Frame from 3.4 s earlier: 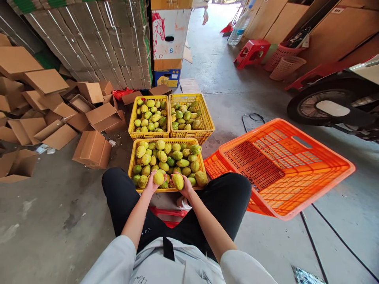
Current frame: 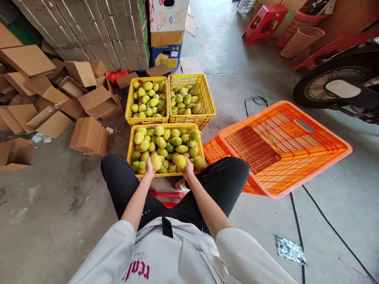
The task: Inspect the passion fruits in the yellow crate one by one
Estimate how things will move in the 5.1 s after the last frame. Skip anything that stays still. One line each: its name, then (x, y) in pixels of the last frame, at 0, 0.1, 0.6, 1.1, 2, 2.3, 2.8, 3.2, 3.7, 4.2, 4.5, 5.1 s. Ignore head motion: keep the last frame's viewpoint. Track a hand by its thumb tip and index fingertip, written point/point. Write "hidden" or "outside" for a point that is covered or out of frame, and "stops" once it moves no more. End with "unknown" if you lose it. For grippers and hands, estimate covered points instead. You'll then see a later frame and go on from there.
left hand: (150, 156)/(156, 155) (151, 156)/(157, 153) (159, 157)/(161, 158) (152, 156)/(158, 156) (151, 157)/(157, 156) (151, 157)/(157, 156) (159, 158)/(164, 159) (151, 158)/(157, 157) (152, 156)/(156, 154) (154, 156)/(158, 156) (150, 157)/(155, 156) (157, 157)/(160, 156)
right hand: (184, 153)/(181, 155) (183, 154)/(182, 155) (183, 157)/(178, 157) (185, 154)/(179, 157) (183, 155)/(179, 156) (184, 154)/(179, 156) (181, 159)/(177, 159) (180, 161)/(177, 161) (183, 156)/(178, 155) (180, 157)/(177, 159) (183, 158)/(179, 159) (181, 155)/(179, 158)

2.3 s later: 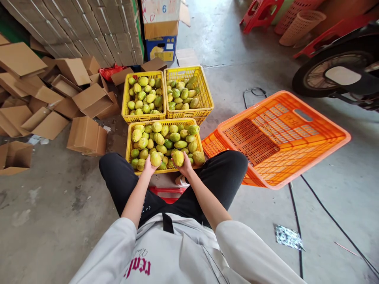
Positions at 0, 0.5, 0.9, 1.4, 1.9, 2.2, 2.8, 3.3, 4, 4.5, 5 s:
left hand: (150, 154)/(155, 153) (158, 155)/(162, 156) (150, 155)/(156, 154) (150, 154)/(154, 151) (153, 153)/(157, 154) (149, 155)/(154, 153) (155, 154)/(159, 153) (150, 156)/(155, 156) (151, 153)/(155, 154) (154, 155)/(160, 156) (153, 156)/(158, 154)

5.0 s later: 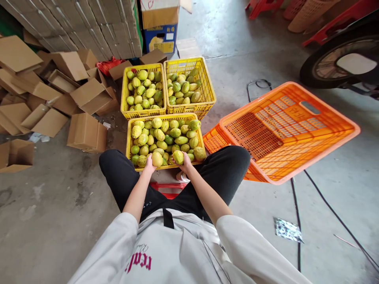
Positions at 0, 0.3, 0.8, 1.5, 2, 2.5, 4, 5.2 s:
mottled yellow-green passion fruit: (178, 157) (179, 156) (179, 158) (176, 156) (177, 159) (178, 158) (178, 159) (177, 128)
right hand: (181, 148)/(176, 150) (181, 147)/(178, 149) (182, 150)/(177, 152) (178, 149)/(177, 150) (176, 150)/(175, 153) (181, 150)/(176, 153) (179, 150)/(176, 152) (178, 117)/(171, 122)

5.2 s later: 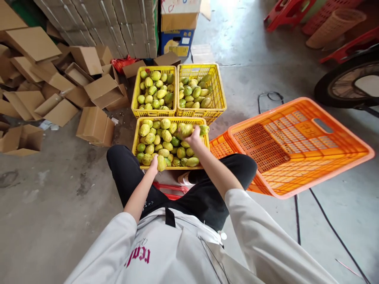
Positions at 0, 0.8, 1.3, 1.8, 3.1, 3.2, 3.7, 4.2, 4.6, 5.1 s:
yellow-green passion fruit: hidden (153, 105) (157, 76) stops
small green passion fruit: hidden hidden hidden hidden (190, 156) (189, 155) (182, 154) (183, 161) (184, 157) (185, 160)
right hand: (188, 119)/(181, 124) (176, 171)/(174, 169) (178, 163)/(179, 162) (185, 166)/(185, 160) (186, 146)/(185, 152) (186, 146)/(186, 150) (184, 144)/(180, 146) (181, 152)/(179, 153) (188, 152)/(184, 150) (185, 153)/(184, 153)

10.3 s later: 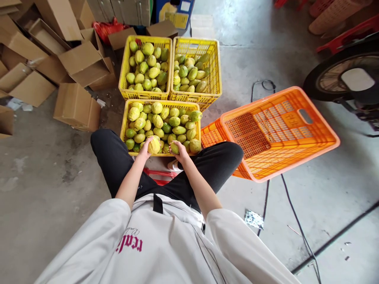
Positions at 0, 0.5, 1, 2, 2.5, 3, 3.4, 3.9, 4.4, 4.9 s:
large yellow passion fruit: (154, 145) (154, 144) (149, 141) (150, 145) (150, 142) (153, 147) (151, 145) (149, 140) stops
left hand: (153, 135)/(155, 137) (150, 134)/(152, 136) (143, 134)/(148, 133) (145, 136)/(149, 138) (145, 133)/(151, 132) (151, 136)/(154, 137) (145, 136)/(151, 138) (143, 131)/(152, 131) (142, 133)/(152, 134) (143, 134)/(150, 135)
right hand: (173, 141)/(174, 141) (178, 140)/(176, 141) (176, 140)/(176, 140) (177, 141)/(176, 143) (180, 137)/(177, 137) (177, 141)/(177, 141) (178, 141)/(176, 142) (181, 142)/(177, 140) stops

